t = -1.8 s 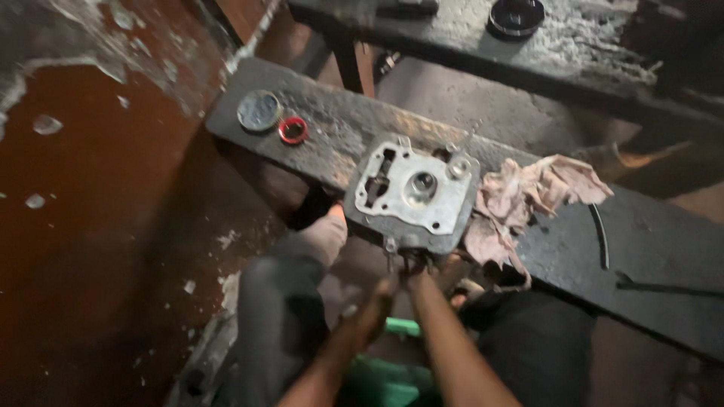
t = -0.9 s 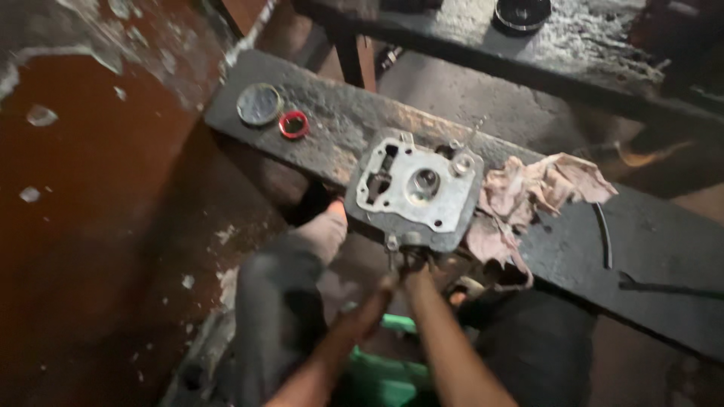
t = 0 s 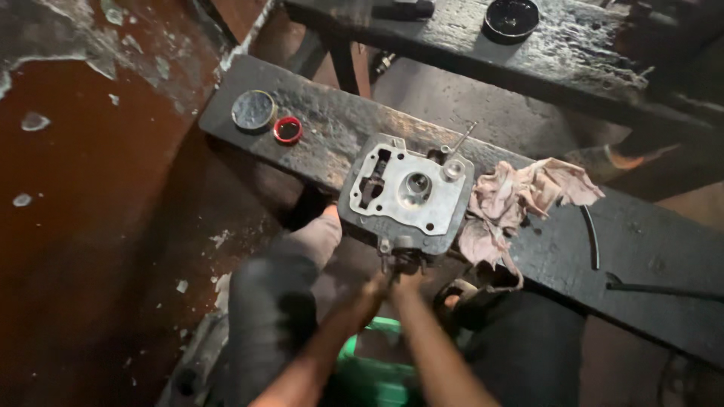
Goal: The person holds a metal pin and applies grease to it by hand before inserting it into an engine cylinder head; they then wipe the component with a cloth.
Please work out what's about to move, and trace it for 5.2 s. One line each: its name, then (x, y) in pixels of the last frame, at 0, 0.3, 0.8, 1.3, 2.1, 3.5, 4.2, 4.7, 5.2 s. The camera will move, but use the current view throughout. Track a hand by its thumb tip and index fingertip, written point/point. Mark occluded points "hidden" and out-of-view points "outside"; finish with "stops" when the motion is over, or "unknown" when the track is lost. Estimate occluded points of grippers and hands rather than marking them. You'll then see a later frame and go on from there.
metal engine valve (pin with round head): (412, 197) (406, 206) (415, 201) (416, 210) (427, 201) (415, 193) (415, 190) (416, 187) (418, 196)
left hand: (377, 273)/(383, 278) (380, 267)/(380, 265) (384, 265)/(384, 259) (383, 272)/(385, 268) (390, 290)/(391, 288) (394, 262)/(394, 255) (385, 257)/(386, 251) (390, 249)/(391, 245) (301, 200)/(296, 199)
right hand: (394, 261)/(386, 262) (380, 284)/(373, 283) (378, 290)/(367, 284) (387, 294)/(367, 287) (402, 260)/(393, 259) (406, 262)/(398, 262) (404, 260)/(395, 260) (394, 263)/(384, 262) (412, 263)/(420, 249)

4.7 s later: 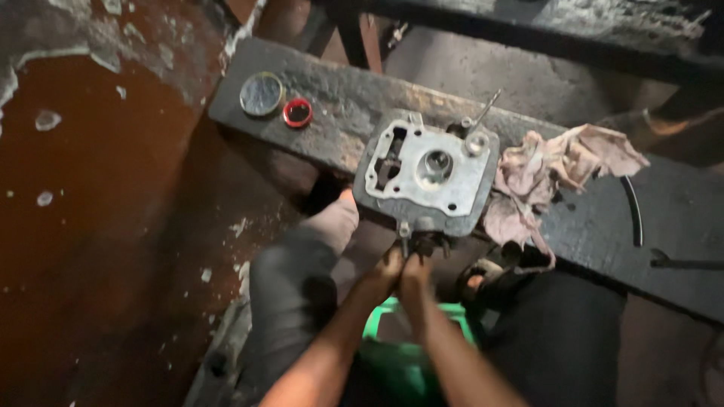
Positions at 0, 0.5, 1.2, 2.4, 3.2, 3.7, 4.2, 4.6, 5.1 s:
metal engine valve (pin with round head): (431, 177) (434, 186) (433, 188) (429, 190) (427, 185) (421, 186) (419, 187) (421, 185) (418, 191)
left hand: (405, 242)/(406, 237) (312, 195)/(307, 195) (283, 147)/(261, 111) (280, 144)/(243, 108) (402, 242)/(417, 194) (404, 246)/(421, 192) (429, 244)/(414, 175) (432, 244)/(418, 176) (423, 207)/(430, 124)
right hand: (411, 255)/(400, 254) (428, 256)/(437, 242) (421, 282)/(424, 268) (419, 283)/(420, 266) (407, 273)/(423, 249) (409, 273)/(416, 255) (405, 275)/(414, 266) (411, 267)/(414, 249) (409, 269)/(410, 258)

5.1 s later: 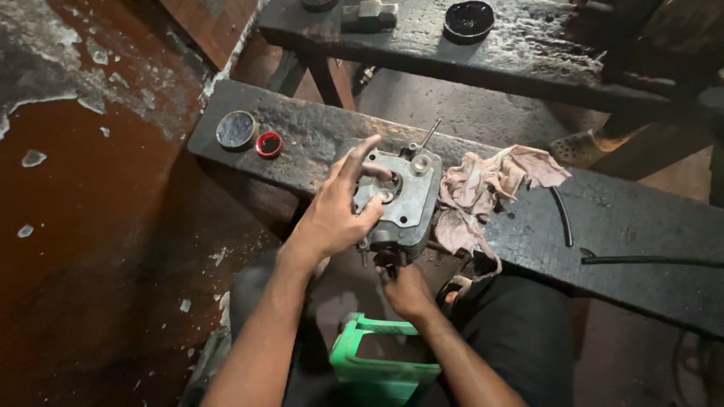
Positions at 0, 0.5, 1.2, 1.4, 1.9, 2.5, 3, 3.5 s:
metal engine valve (pin with round head): (385, 197) (383, 196) (391, 191) (390, 192) (390, 194) (397, 184) stops
left hand: (377, 203)/(377, 131) (382, 204)/(381, 135) (384, 197)/(385, 140) (440, 213)/(439, 162) (479, 208)/(469, 201) (330, 255)/(323, 248) (386, 263)/(376, 257) (388, 266)/(382, 262)
right hand: (380, 268)/(381, 259) (379, 266)/(379, 254) (378, 264)/(381, 255) (374, 269)/(377, 257) (376, 272)/(382, 262) (381, 290)/(385, 267) (406, 270)/(418, 261) (422, 256)/(419, 256)

